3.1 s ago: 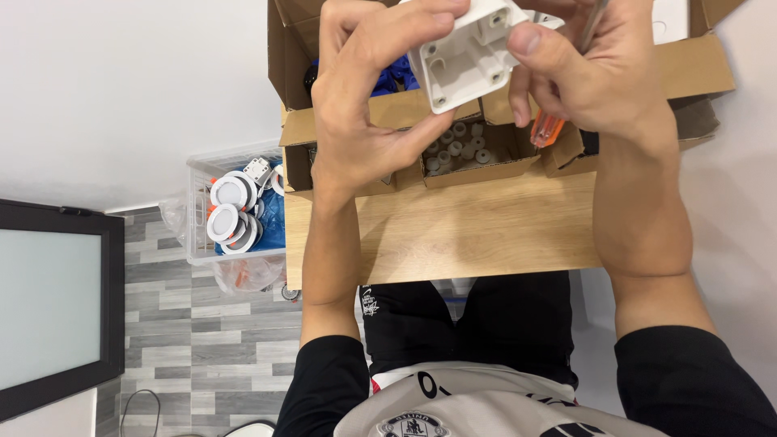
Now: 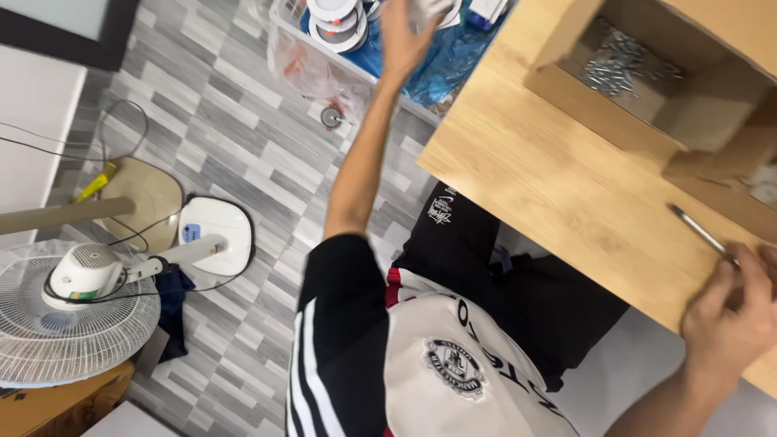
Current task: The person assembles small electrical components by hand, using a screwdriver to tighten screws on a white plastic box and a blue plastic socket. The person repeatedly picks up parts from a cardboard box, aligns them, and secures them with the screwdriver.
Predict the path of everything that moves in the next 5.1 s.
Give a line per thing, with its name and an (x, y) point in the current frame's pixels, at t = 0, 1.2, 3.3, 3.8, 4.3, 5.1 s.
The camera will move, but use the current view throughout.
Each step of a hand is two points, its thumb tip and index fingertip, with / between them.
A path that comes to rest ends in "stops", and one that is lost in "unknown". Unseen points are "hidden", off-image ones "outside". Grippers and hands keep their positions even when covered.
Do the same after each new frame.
orange-handled screwdriver: (741, 265) outside hidden hidden hidden (734, 317)
white box with blue socket: hidden (653, 282) hidden (666, 294) (645, 247) (660, 246)
right hand: (734, 265)/(739, 251) (607, 293)/(672, 270) unknown

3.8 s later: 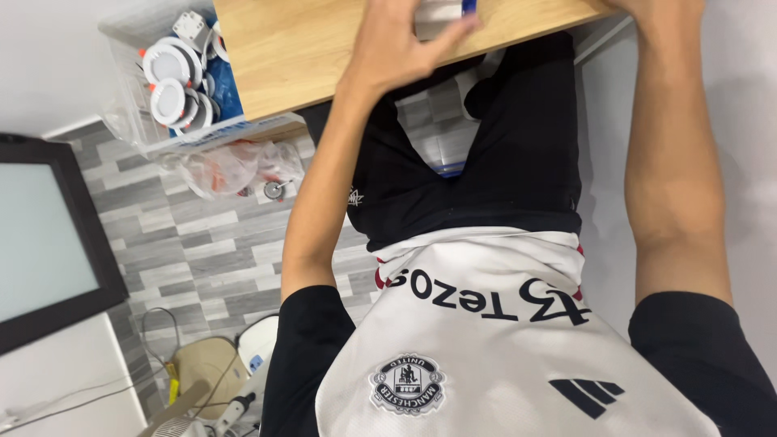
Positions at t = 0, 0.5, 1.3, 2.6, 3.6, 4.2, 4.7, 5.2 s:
orange-handled screwdriver: hidden hidden outside (573, 14) (574, 6) (575, 5) (578, 26) (578, 28)
white box with blue socket: (446, 8) (425, 6) outside stops
left hand: (473, 9)/outside (447, 20)/outside (439, 9)/outside (445, 5)/outside (444, 6)/outside (444, 5)/outside (445, 7)/outside (439, 12)/outside

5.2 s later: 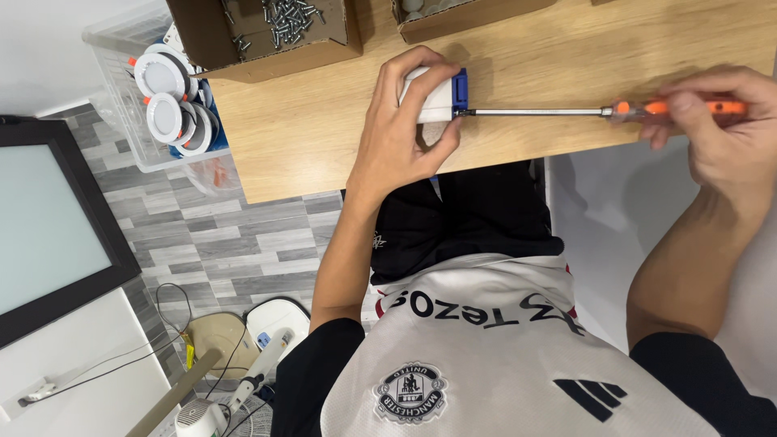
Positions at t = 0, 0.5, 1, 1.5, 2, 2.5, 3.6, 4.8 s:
orange-handled screwdriver: (616, 112) (612, 114) (616, 116) (617, 113) (612, 112) (648, 107) (655, 97) (598, 139)
white box with blue socket: (436, 95) (434, 94) (434, 95) (433, 96) (434, 97) (435, 99) (432, 113) (428, 130)
left hand: (459, 122)/(458, 75) (458, 122)/(457, 76) (457, 124)/(457, 76) (455, 126)/(454, 77) (451, 128)/(453, 76) (472, 121)/(469, 111) (472, 144)/(447, 91) (471, 159)/(452, 123)
right hand: (673, 93)/(670, 97) (660, 105)/(664, 84) (652, 125)/(675, 97) (657, 124)/(692, 100) (655, 120)/(688, 94) (698, 118)/(697, 98) (725, 124)/(716, 95) (642, 135)/(651, 105)

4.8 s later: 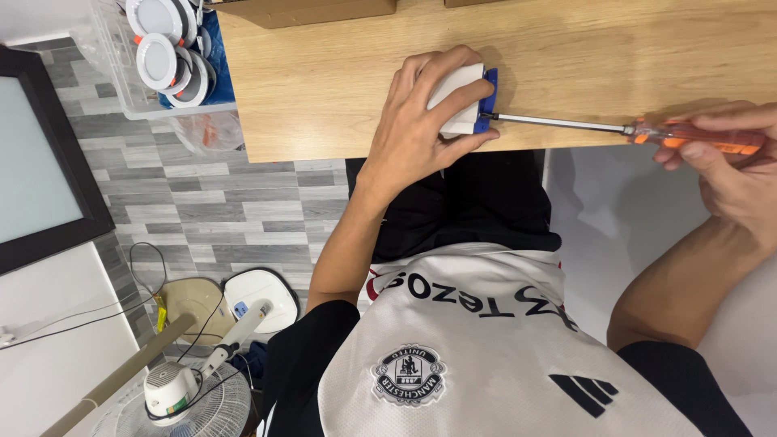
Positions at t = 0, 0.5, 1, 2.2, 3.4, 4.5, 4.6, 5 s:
left hand: (504, 136)/(491, 95) (503, 132)/(490, 96) (503, 131)/(491, 94) (504, 132)/(492, 93) (486, 125)/(493, 93) stops
right hand: (685, 131)/(699, 100) (684, 136)/(691, 105) (674, 134)/(707, 111) (671, 136)/(718, 97) (667, 139)/(713, 114) (684, 134)/(720, 113) (676, 141)/(720, 102) (703, 129)/(714, 100)

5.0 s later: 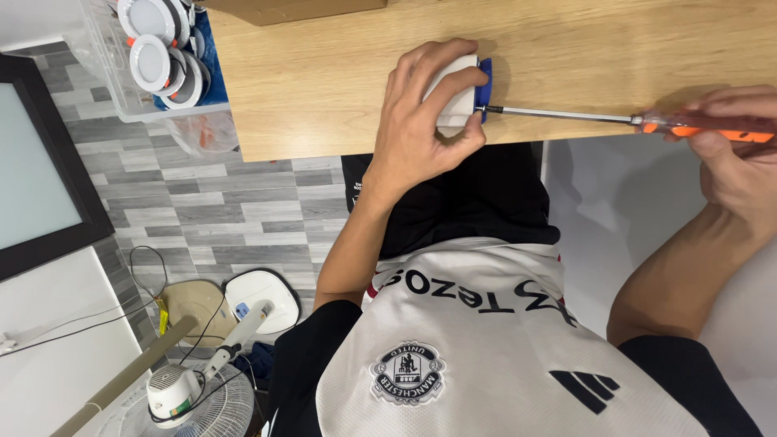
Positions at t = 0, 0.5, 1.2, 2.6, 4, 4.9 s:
orange-handled screwdriver: (643, 121) (682, 122) (684, 119) (646, 124) (637, 126) (634, 128)
left hand: (479, 118)/(486, 88) (472, 106)/(469, 96) (470, 104)/(448, 50) (485, 117)/(489, 104) (480, 119)/(496, 105) (477, 118)/(494, 105)
right hand: (697, 120)/(707, 90) (756, 131)/(751, 105) (742, 126)/(766, 99) (724, 109)/(725, 83) (682, 119)/(698, 94) (717, 113)/(691, 84)

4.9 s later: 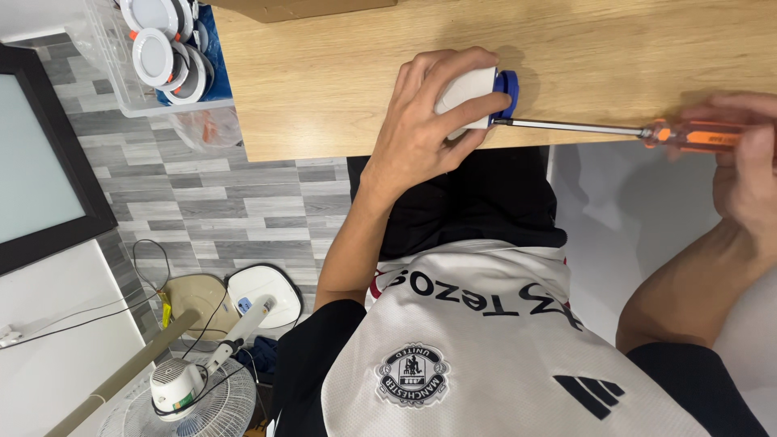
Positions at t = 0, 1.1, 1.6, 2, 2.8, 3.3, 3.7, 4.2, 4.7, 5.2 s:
orange-handled screwdriver: (651, 132) (656, 134) (659, 135) (656, 137) (661, 134) (665, 130) (681, 140) (710, 137) (719, 116) (679, 131)
left hand: (489, 120)/(508, 107) (492, 120)/(509, 107) (504, 129)/(509, 110) (499, 132)/(508, 109) (492, 129)/(505, 108) (498, 124)/(507, 110) (505, 122)/(500, 130) outside (505, 127)/(484, 64) (507, 133)/(494, 108)
right hand: (741, 119)/(713, 87) (693, 140)/(724, 98) (691, 135)/(725, 100) (724, 111)/(718, 87) (690, 138)/(728, 110) (727, 137)/(732, 119) (725, 147)/(758, 137) (769, 150)/outside outside outside/(769, 135)

